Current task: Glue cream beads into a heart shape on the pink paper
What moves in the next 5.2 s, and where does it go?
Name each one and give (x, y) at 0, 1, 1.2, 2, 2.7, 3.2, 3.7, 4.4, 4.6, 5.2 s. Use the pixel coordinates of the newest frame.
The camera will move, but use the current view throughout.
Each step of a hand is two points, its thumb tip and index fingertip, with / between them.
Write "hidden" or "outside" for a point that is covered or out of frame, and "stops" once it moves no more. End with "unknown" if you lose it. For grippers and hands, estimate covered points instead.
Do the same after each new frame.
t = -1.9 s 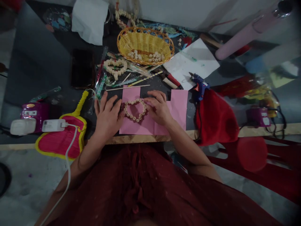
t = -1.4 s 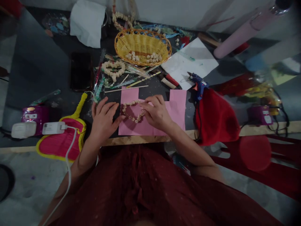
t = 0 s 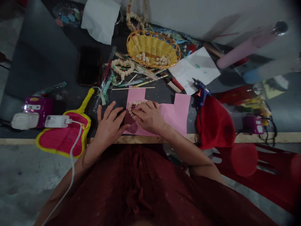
left hand: (129, 123)/(128, 112) (129, 125)/(129, 116) (128, 126)/(128, 117) (127, 125)/(129, 116) (126, 125)/(129, 116) (129, 126)/(129, 116) (127, 126)/(128, 118) (125, 130)/(127, 124) (124, 129)/(128, 124) (124, 127)/(126, 122)
right hand: (132, 116)/(132, 112) (134, 121)/(136, 116) (134, 118)/(136, 117) (137, 119)/(139, 117) (136, 121)/(137, 116) (154, 116)/(153, 112) (152, 116)/(150, 112) (169, 115)/(162, 109) (167, 118)/(161, 113) (166, 116)/(160, 111)

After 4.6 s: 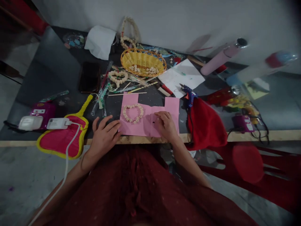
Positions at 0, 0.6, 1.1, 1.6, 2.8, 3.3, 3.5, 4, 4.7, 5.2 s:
left hand: (120, 130)/(123, 125) (120, 128)/(122, 123) (118, 126)/(122, 122) (118, 126)/(121, 124) (124, 111)/(126, 99) (128, 108)/(131, 101) stops
right hand: (159, 118)/(153, 114) (158, 118)/(153, 113) (156, 118)/(152, 115) (156, 119)/(152, 116) (151, 110)/(147, 107) (138, 107)/(132, 101) stops

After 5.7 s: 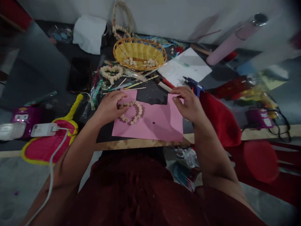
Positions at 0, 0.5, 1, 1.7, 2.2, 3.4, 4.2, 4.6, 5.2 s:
blue hot glue gun: (195, 85) (195, 85) (195, 85) (197, 89) (227, 79) (155, 99) (155, 99) (153, 100) (163, 92)
left hand: (127, 106)/(128, 97) (113, 104)/(114, 91) (87, 86)/(73, 64) (102, 87)/(95, 71) (129, 106)/(130, 98) (129, 106)/(131, 104) stops
right hand: (174, 97)/(169, 94) (210, 101)/(206, 96) (207, 90)/(202, 87) (196, 94)/(197, 99) (208, 92)/(211, 91) (156, 108)/(152, 110) (156, 109)/(154, 110) (154, 110)/(152, 110) (165, 100)/(162, 104)

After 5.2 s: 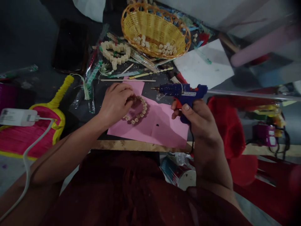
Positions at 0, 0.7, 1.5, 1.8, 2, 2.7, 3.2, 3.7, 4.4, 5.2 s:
blue hot glue gun: (184, 95) (196, 95) (168, 89) (167, 86) (169, 86) (164, 88) (163, 88) (176, 87) (176, 95) (160, 83)
right hand: (182, 104)/(175, 107) (202, 100)/(188, 104) (166, 94)/(165, 102) (165, 92)/(166, 101) (168, 91)/(168, 100) (164, 98)/(164, 100) (162, 99)/(163, 99) (176, 91)/(173, 96) (176, 100)/(172, 101) (157, 89)/(157, 90)

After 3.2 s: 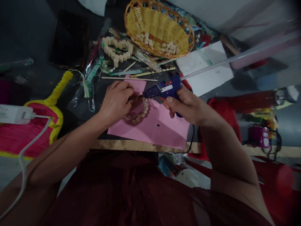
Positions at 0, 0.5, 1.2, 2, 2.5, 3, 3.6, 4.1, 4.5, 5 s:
blue hot glue gun: (166, 89) (180, 87) (178, 96) (163, 83) (161, 83) (161, 83) (162, 83) (163, 83) (163, 84) (176, 98)
right hand: (166, 99)/(166, 99) (180, 92)/(175, 97) (178, 101)/(173, 101) (160, 89)/(159, 89) (158, 91)/(157, 90) (159, 92)/(155, 89) (160, 91)/(158, 89) (160, 91)/(157, 89) (162, 90)/(156, 89) (174, 106)/(168, 106)

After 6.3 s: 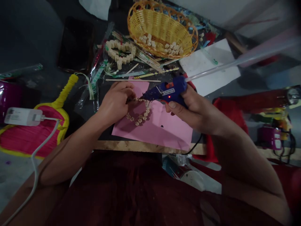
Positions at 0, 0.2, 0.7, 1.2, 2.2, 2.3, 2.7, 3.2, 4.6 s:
blue hot glue gun: (169, 92) (165, 91) (163, 91) (167, 90) (182, 90) stops
left hand: (137, 101)/(135, 101) (136, 101)/(134, 100) (134, 100)/(135, 100) (131, 100)/(134, 100) (134, 101)/(136, 99) (133, 101)/(136, 98) (137, 99)/(137, 98) (137, 99)/(137, 99) (123, 103)/(127, 94)
right hand: (164, 109)/(163, 99) (160, 108)/(159, 97) (160, 106)/(158, 96) (165, 102)/(161, 97) (167, 103)/(166, 96) (154, 106)/(151, 97) (147, 105)/(143, 99) (146, 106)/(142, 100) (146, 121)/(144, 119)

